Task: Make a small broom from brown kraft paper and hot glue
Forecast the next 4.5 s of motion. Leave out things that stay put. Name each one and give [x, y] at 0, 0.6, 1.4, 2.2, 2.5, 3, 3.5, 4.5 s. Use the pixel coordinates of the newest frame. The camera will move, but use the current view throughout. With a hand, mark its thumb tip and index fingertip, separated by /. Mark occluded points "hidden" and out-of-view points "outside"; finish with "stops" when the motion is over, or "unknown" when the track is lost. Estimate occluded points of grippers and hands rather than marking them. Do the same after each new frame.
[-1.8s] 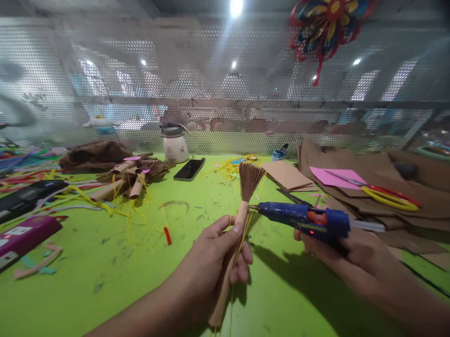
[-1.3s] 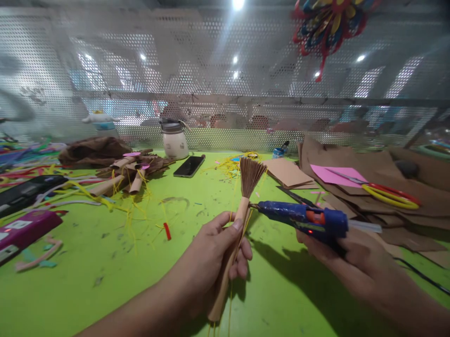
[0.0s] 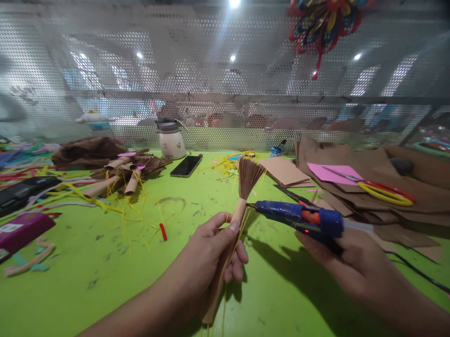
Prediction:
brown paper broom with yellow string: [235, 227] [233, 227] [233, 228] [234, 229] [234, 229] [235, 228] [233, 229] [282, 329]
blue hot glue gun: [304, 219] [312, 229] [308, 242] [308, 244] [306, 239] [306, 244] [312, 223] [400, 315]
left hand: [245, 223]/[244, 232] [244, 222]/[243, 230] [242, 221]/[242, 231] [244, 223]/[243, 233] [243, 224]/[243, 235] [243, 226]/[242, 235] [242, 224]/[242, 231] [294, 335]/[308, 327]
right hand: [304, 238]/[314, 261] [306, 251]/[304, 260] [307, 266]/[296, 263] [307, 270]/[290, 243] [305, 265]/[292, 246] [305, 272]/[289, 246] [311, 244]/[316, 261] [324, 322]/[278, 261]

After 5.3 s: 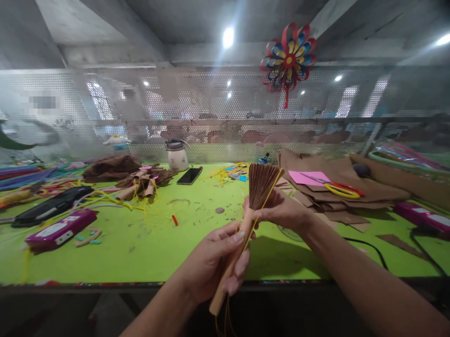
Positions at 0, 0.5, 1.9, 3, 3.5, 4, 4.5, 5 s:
brown paper broom with yellow string: [244, 231] [242, 231] [231, 227] [229, 225] [226, 223] stops
left hand: [245, 233]/[254, 235] [245, 226]/[250, 230] [237, 220]/[241, 226] [237, 218]/[240, 220] [235, 218]/[237, 216] [234, 214]/[234, 211] stops
right hand: [256, 222]/[249, 216] [243, 209]/[241, 208] [238, 215]/[236, 215] [237, 222]/[232, 215] [233, 224]/[228, 214] [233, 225]/[225, 211] [234, 231]/[223, 203] [233, 229]/[223, 199]

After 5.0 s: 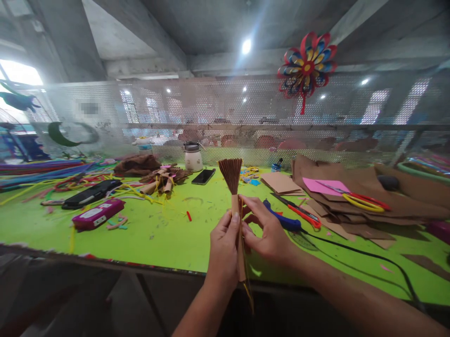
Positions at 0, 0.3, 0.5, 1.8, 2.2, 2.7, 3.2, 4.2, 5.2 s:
brown paper broom with yellow string: [237, 217] [237, 218] [237, 217] [234, 215] [228, 212] [224, 210] [224, 207] [210, 180] [211, 187]
left hand: [243, 214]/[245, 208] [244, 215]/[247, 214] [243, 214]/[247, 212] [239, 209]/[241, 212] [236, 207]/[236, 204] [229, 203]/[230, 202] [229, 201]/[230, 201] [211, 177]/[216, 176] [212, 183]/[215, 184]
right hand: [243, 226]/[235, 197] [243, 228]/[235, 198] [243, 227]/[235, 198] [242, 226]/[233, 198] [235, 233]/[226, 206] [235, 232]/[225, 210] [237, 229]/[228, 210] [250, 197]/[257, 205] [233, 200]/[235, 196]

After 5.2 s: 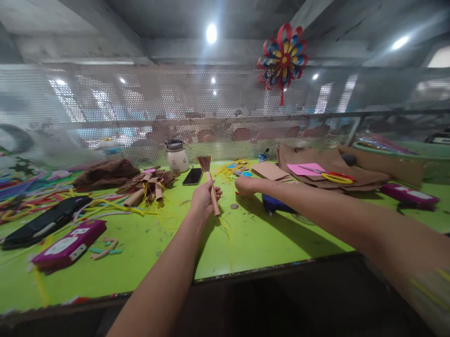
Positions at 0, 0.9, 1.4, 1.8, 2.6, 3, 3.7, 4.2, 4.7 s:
brown paper broom with yellow string: [211, 185] [219, 189] [229, 191] [240, 186] [257, 194] stops
left hand: [211, 182]/[215, 182] [221, 184]/[226, 184] [235, 189]/[234, 188] [253, 196]/[249, 192] [272, 211]/[266, 213] [270, 207]/[261, 213] [272, 210]/[265, 215] [273, 209]/[266, 212] [274, 211]/[265, 215]

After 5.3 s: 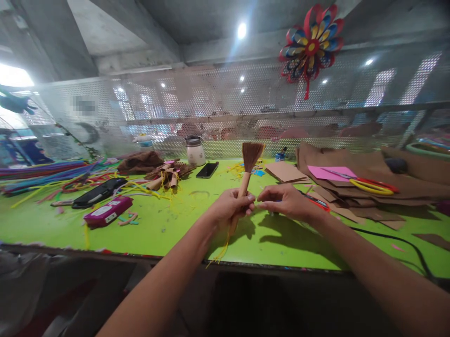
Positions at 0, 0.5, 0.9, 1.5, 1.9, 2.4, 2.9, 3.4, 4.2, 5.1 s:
brown paper broom with yellow string: [244, 185] [242, 186] [244, 187] [236, 184] [237, 185] [237, 172] [239, 165] [233, 173] [243, 184] [237, 179]
left hand: [260, 198]/[252, 202] [259, 194]/[251, 199] [259, 196]/[255, 202] [250, 191]/[248, 190] [238, 181]/[249, 182] [240, 170]/[247, 171] [244, 162]/[248, 162] [237, 180]/[243, 177] [239, 177]/[252, 194] [238, 175]/[246, 180]
right hand: [257, 206]/[257, 205] [256, 201]/[254, 200] [255, 201]/[254, 201] [262, 191]/[269, 201] [261, 189]/[258, 192] [251, 195]/[243, 198] [242, 204]/[242, 218] [232, 227]/[231, 237] [250, 177]/[243, 181] [249, 188]/[251, 200]

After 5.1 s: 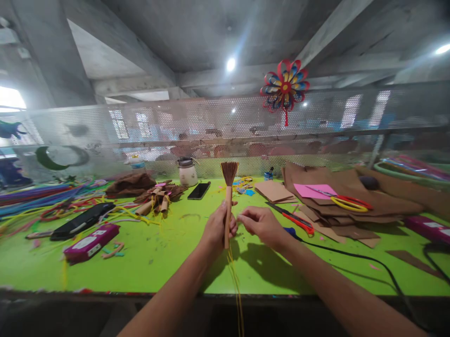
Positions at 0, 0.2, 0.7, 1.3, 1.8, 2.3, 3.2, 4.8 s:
brown paper broom with yellow string: [229, 204] [217, 204] [213, 202] [233, 194] [228, 192] [230, 192] [233, 191] [240, 201]
left hand: [229, 201]/[237, 205] [216, 199]/[224, 211] [211, 200]/[221, 206] [232, 194]/[241, 196] [229, 198]/[236, 199] [231, 196]/[236, 199] [231, 197]/[240, 199] [238, 228]/[230, 217]
right hand: [240, 215]/[242, 226] [240, 213]/[245, 225] [223, 240]/[231, 249] [234, 226]/[241, 237] [237, 227]/[242, 242] [238, 230]/[238, 239] [243, 214]/[246, 226] [234, 234]/[232, 234]

